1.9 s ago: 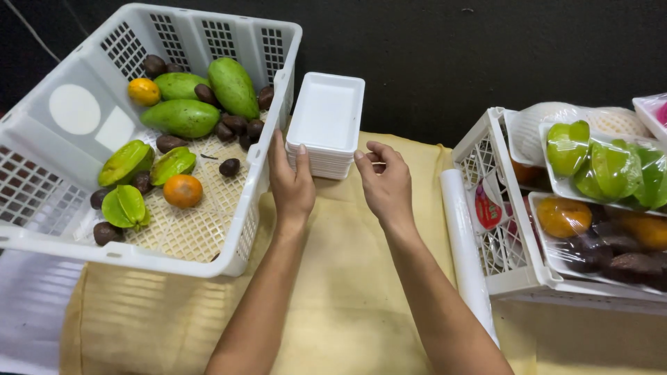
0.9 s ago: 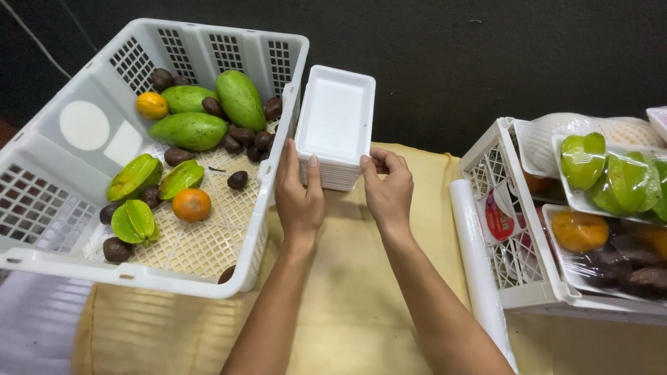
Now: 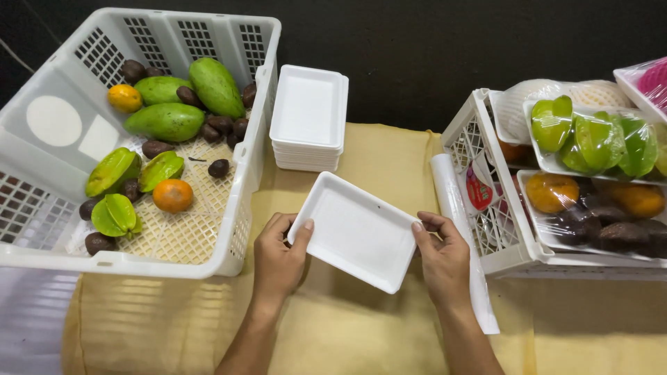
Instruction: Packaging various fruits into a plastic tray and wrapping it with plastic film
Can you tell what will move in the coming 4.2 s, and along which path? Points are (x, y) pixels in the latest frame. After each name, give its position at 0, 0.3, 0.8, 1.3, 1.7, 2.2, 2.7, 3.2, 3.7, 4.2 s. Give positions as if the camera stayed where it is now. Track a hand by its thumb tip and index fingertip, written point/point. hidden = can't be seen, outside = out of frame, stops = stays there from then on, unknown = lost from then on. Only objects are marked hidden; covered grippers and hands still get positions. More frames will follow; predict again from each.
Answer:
round orange: (173, 196) (173, 196) (173, 196) (173, 196) (173, 196) (173, 196) (173, 196) (177, 200) (218, 166) (351, 233)
left hand: (308, 221)/(309, 222) (309, 235)/(303, 245) (307, 234)/(305, 228) (304, 233)/(306, 232) (305, 232)/(301, 232) outside/(288, 322) (151, 209)/(185, 173) (178, 203)/(183, 193) (240, 204)/(228, 122) (364, 262)/(347, 213)
right hand: (418, 225)/(422, 215) (410, 231)/(418, 221) (410, 232)/(415, 220) (409, 233)/(415, 222) (409, 234)/(415, 222) (410, 234)/(417, 220) (411, 235)/(418, 221) (412, 233)/(418, 221) (414, 234)/(425, 213) (348, 258)/(356, 207)

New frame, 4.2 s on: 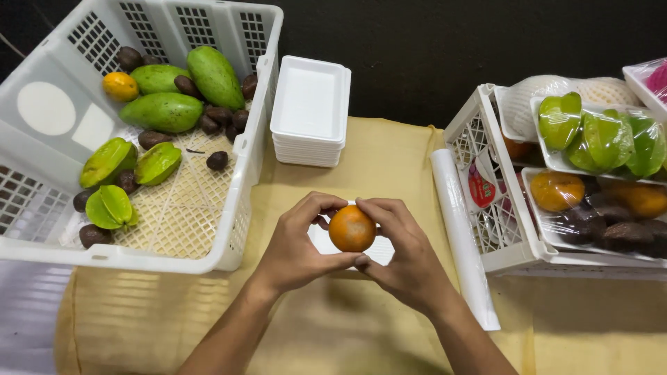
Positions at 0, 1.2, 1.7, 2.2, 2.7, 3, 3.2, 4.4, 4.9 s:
round orange: (352, 229) (329, 215) stops
large green mango: (216, 77) (216, 77) (216, 77) (216, 77) (218, 74) (224, 70) (228, 68) (355, 206) (373, 233)
left hand: (365, 260)/(348, 209) (296, 202)/(301, 195) (182, 196)/(208, 163) (196, 102)/(189, 69) (231, 64)/(187, 32) (240, 68)/(194, 24) (246, 70)/(199, 13) (372, 229)/(306, 183) (359, 269)/(333, 234)
right hand: (349, 255)/(357, 203) (329, 241)/(334, 192) (354, 236)/(342, 194) (361, 231)/(349, 194) (363, 228)/(351, 191) (364, 226)/(352, 190) (364, 226)/(353, 189) (400, 234)/(401, 208) (412, 232)/(415, 219)

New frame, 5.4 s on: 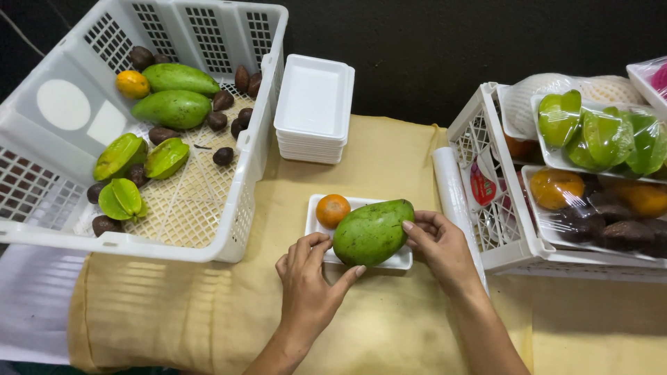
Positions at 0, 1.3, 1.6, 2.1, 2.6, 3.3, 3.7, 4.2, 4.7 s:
dark brown snake fruit: (217, 121) (217, 121) (217, 121) (217, 121) (217, 121) (208, 119) (302, 180) (327, 221) (325, 229)
left hand: (362, 270)/(335, 244) (364, 272)/(336, 246) (353, 274)/(331, 243) (249, 340)/(271, 265) (199, 130)/(203, 117) (197, 122)/(211, 117) (316, 214)/(302, 151) (314, 250)/(293, 206) (292, 258)/(295, 238)
right hand: (407, 224)/(409, 216) (407, 220)/(408, 220) (441, 213)/(428, 202) (416, 232)/(415, 219) (407, 241)/(418, 223) (414, 245)/(425, 226) (393, 254)/(395, 218) (322, 241)/(327, 214) (323, 237)/(322, 246)

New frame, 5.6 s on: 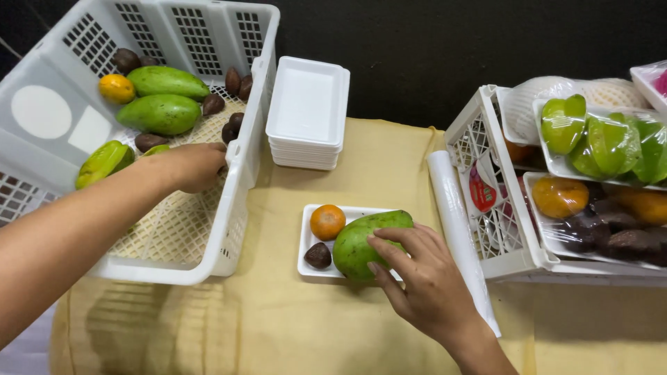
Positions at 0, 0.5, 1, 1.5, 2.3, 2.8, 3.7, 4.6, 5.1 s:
dark brown snake fruit: (223, 169) (206, 102) (305, 221) (315, 250) (305, 246) (309, 247) (314, 249) stops
left hand: (210, 176)/(229, 163) (223, 135)/(206, 67) (311, 247)/(286, 209) (309, 264)/(303, 229) (304, 260)/(309, 233) (309, 257)/(309, 243) (309, 264)/(304, 233) (338, 306)/(324, 262) (359, 328)/(350, 298)
right hand: (373, 265)/(370, 242) (360, 233)/(357, 200) (309, 242)/(308, 206) (315, 266)/(322, 245) (324, 269)/(319, 259) (328, 267)/(333, 266) (373, 276)/(395, 236) (450, 284)/(471, 254) (450, 276)/(469, 232)

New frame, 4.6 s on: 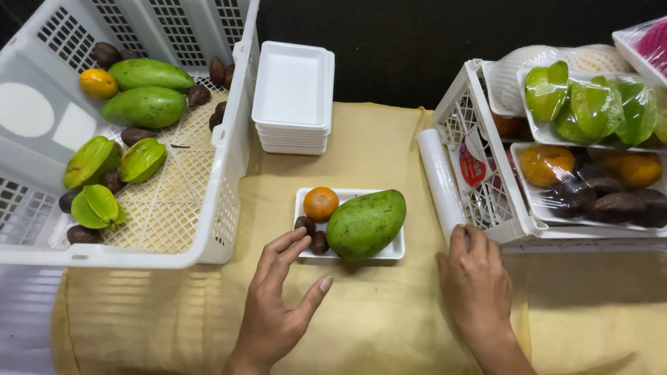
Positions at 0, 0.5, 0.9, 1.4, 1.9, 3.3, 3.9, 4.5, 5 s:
roll of plastic film: (450, 217) (441, 220) (435, 222) (397, 248) (404, 250) (365, 225) (336, 267) (334, 259) (352, 261)
left hand: (326, 281)/(310, 238) (347, 300)/(337, 271) (368, 302)/(359, 273) (404, 265)/(387, 228) (391, 231)/(396, 207) (386, 245)/(345, 174) (373, 241)/(355, 177) (364, 225)/(354, 182) (391, 242)/(369, 185)
right hand: (439, 257)/(459, 227) (439, 249)/(455, 206) (434, 246)/(447, 216) (422, 286)/(391, 258) (435, 268)/(376, 280) (413, 174)/(413, 180) (429, 167)/(405, 169) (410, 164)/(407, 172) (432, 158)/(426, 167)

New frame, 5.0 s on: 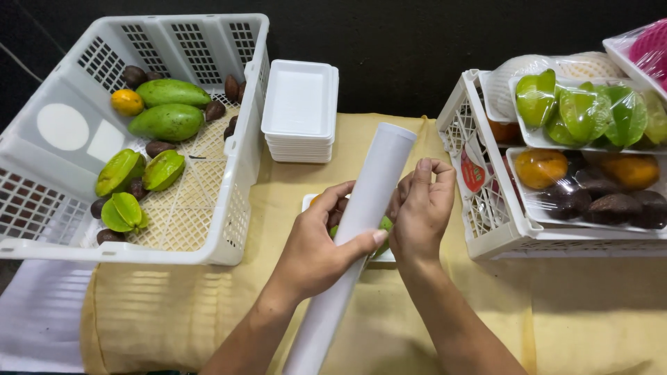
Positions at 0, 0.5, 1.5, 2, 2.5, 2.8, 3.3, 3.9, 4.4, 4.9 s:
roll of plastic film: (347, 253) (340, 249) (315, 225) (318, 209) (302, 209) (300, 217) (319, 253) (317, 270) (305, 253) (323, 250)
left hand: (384, 237)/(366, 186) (376, 240)/(358, 169) (343, 199)/(310, 145) (345, 193)/(297, 135) (327, 181)/(279, 128) (321, 178)/(310, 144) (347, 243)/(344, 183) (342, 275)/(350, 220) (327, 242)/(326, 215) (320, 206)/(303, 201)
right hand: (426, 161)/(421, 170) (415, 149)/(414, 150) (339, 276)/(340, 282) (328, 301)/(326, 294) (345, 290)/(345, 294) (352, 294)/(351, 301) (386, 228)/(360, 214) (383, 205)/(377, 204) (394, 176)/(395, 185) (318, 268)/(338, 230)

